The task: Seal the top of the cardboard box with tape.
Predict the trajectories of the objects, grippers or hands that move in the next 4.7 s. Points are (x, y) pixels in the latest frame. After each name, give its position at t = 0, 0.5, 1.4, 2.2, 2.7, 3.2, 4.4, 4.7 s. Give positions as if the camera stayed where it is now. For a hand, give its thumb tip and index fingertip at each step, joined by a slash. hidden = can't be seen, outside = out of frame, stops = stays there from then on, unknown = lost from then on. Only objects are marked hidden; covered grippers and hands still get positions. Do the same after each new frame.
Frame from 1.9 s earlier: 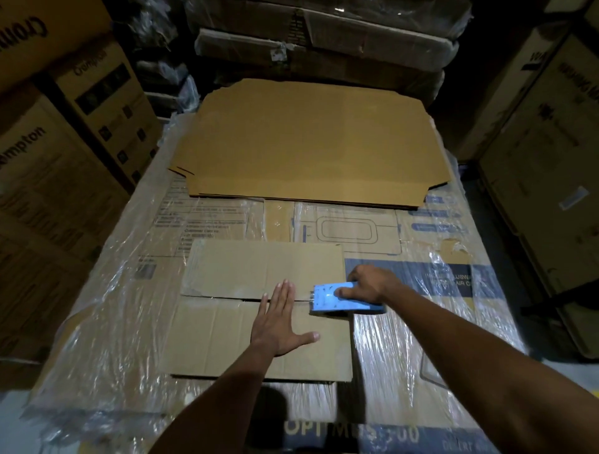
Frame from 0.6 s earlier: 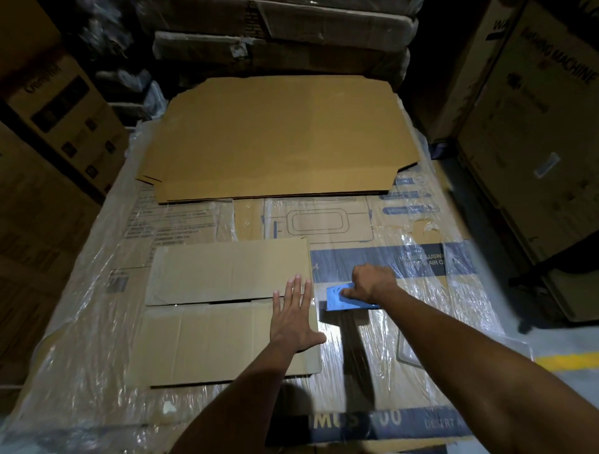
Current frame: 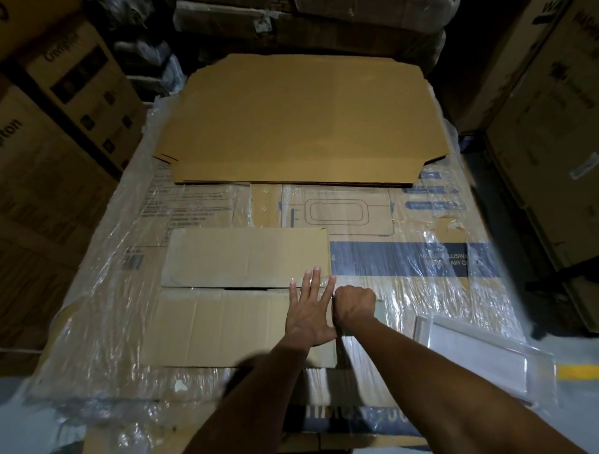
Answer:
blue tape dispenser: (360, 312) (357, 307) (394, 307) (380, 315) (362, 287) (342, 312) (342, 326) (341, 324)
left hand: (343, 327)/(329, 273) (342, 330)/(337, 285) (360, 263)/(369, 287) (363, 283)/(369, 291) (354, 256)/(359, 261) (324, 216)/(322, 216) (342, 249)/(338, 243) (336, 253)/(327, 251)
right hand: (341, 314)/(345, 304) (355, 286)/(368, 290) (396, 294)/(404, 313) (381, 303)/(388, 319) (370, 273)/(372, 299) (355, 296)/(361, 324) (353, 306)/(357, 328) (354, 306)/(358, 330)

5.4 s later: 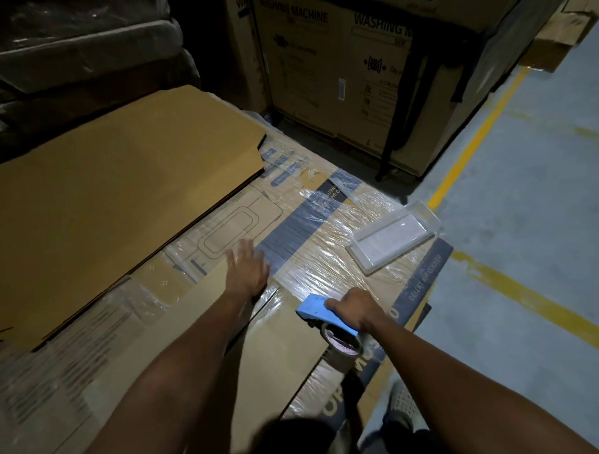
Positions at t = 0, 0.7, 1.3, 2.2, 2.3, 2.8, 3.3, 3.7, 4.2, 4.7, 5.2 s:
small cardboard box: (215, 365) (215, 365) (215, 365) (215, 365) (215, 365) (215, 365) (215, 365) (215, 365) (215, 365) (215, 365) (202, 359)
blue tape dispenser: (331, 323) (359, 345) (368, 355) (348, 337) (347, 337) (379, 350) (343, 300) (325, 307) (330, 311) (328, 311) (326, 309)
left hand: (266, 262)/(262, 254) (293, 290)/(290, 299) (326, 316)/(320, 323) (334, 321)/(331, 329) (335, 326)/(334, 332) (337, 324)/(336, 329) (336, 326)/(329, 313) (268, 271)/(250, 253) (273, 273)/(243, 254) (271, 272)/(233, 249) (192, 299)/(162, 286)
right hand: (327, 302)/(348, 311) (357, 324)/(382, 338) (374, 337)/(400, 351) (359, 317)/(363, 309) (356, 320)/(359, 309) (366, 333)/(364, 333) (332, 320)/(343, 306) (329, 316)/(332, 315) (309, 320)/(324, 319) (310, 323)/(334, 318) (267, 313)/(279, 310)

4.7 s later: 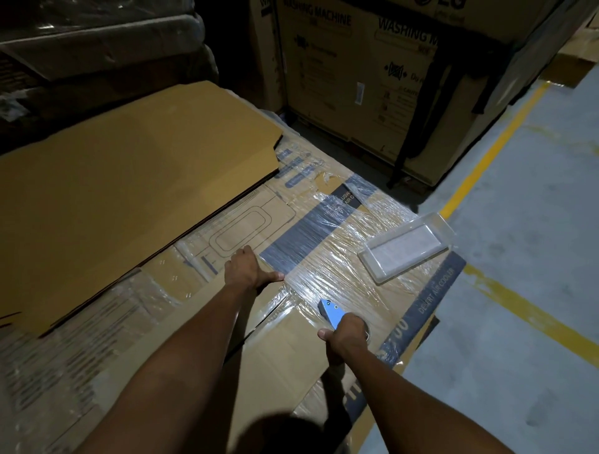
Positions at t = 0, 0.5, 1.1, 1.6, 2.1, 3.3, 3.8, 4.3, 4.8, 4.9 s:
small cardboard box: (223, 361) (212, 358) (210, 346) (214, 340) (229, 329) stops
blue tape dispenser: (339, 318) (336, 316) (333, 314) (333, 314) (339, 322) (274, 326) (257, 391) (261, 423) (297, 386) (304, 380)
left hand: (284, 275)/(246, 249) (204, 297)/(174, 281) (152, 374)/(132, 365) (188, 371)/(135, 373) (207, 361)/(153, 373) (198, 322)/(242, 315) (228, 392)/(242, 383) (225, 426)/(224, 407) outside outside
right hand: (321, 330)/(346, 326) (280, 318)/(290, 314) (266, 350)/(283, 342) (269, 342)/(291, 328) (336, 339)/(343, 337) (297, 321)/(292, 310) (247, 386)/(272, 390) (246, 431)/(277, 416) (285, 390)/(317, 370) (292, 384)/(322, 368)

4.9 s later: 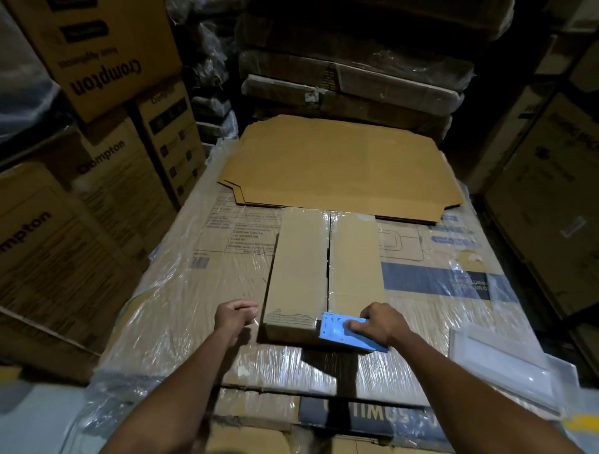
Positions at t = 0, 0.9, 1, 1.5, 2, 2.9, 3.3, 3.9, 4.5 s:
blue tape dispenser: (351, 333) (351, 334) (351, 333) (351, 332) (369, 335) (391, 337) (411, 336) (432, 339) (453, 340)
left hand: (254, 316)/(255, 308) (260, 328)/(259, 319) (261, 330)/(267, 318) (303, 308)/(270, 301) (300, 309)/(273, 298) (352, 334)/(348, 305) (352, 338)/(353, 308) (375, 345)/(379, 313) (382, 353)/(380, 315)
right hand: (346, 323)/(371, 334) (344, 324)/(365, 320) (344, 324)/(364, 320) (345, 324)/(364, 321) (362, 326)/(377, 321) (377, 329)/(395, 323) (397, 334)/(407, 326) (411, 337)/(422, 332) (424, 337)/(437, 335)

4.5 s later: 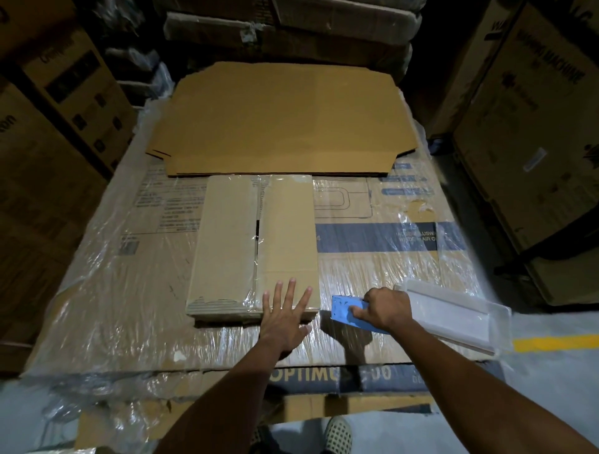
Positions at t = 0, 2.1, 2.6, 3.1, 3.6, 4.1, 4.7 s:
small cardboard box: (256, 245) (256, 245) (256, 245) (259, 247) (257, 247) (260, 245) (194, 270)
blue tape dispenser: (358, 314) (342, 313) stops
left hand: (311, 324)/(308, 286) (226, 289)/(188, 305) (228, 288)/(190, 295) (231, 289)/(188, 281) (231, 281)/(188, 257) (221, 251)/(200, 245) (141, 292)/(119, 299)

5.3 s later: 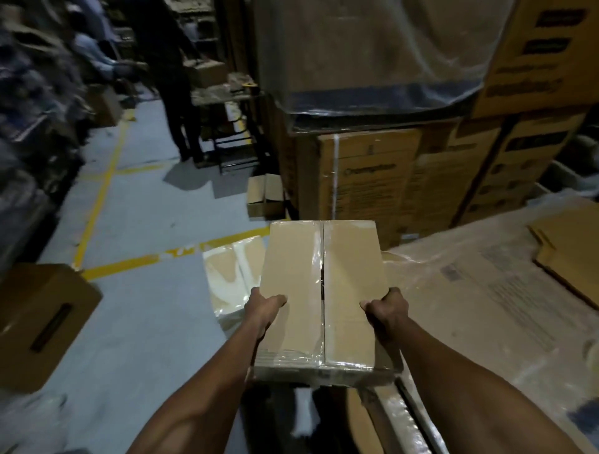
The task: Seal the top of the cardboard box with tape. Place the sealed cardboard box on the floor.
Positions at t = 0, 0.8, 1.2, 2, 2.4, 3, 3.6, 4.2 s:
small cardboard box: (324, 300) (239, 268) (239, 270) (228, 261) (228, 261) hidden hidden hidden
left hand: (284, 295)/(271, 292) (200, 265)/(184, 272) (206, 267)/(188, 274) (285, 242)/(280, 222) (366, 284)/(368, 266) outside outside outside
right hand: (360, 302)/(381, 298) (264, 251)/(282, 244) (265, 253)/(280, 244) (288, 244)/(311, 242) (370, 301)/(400, 301) outside outside outside

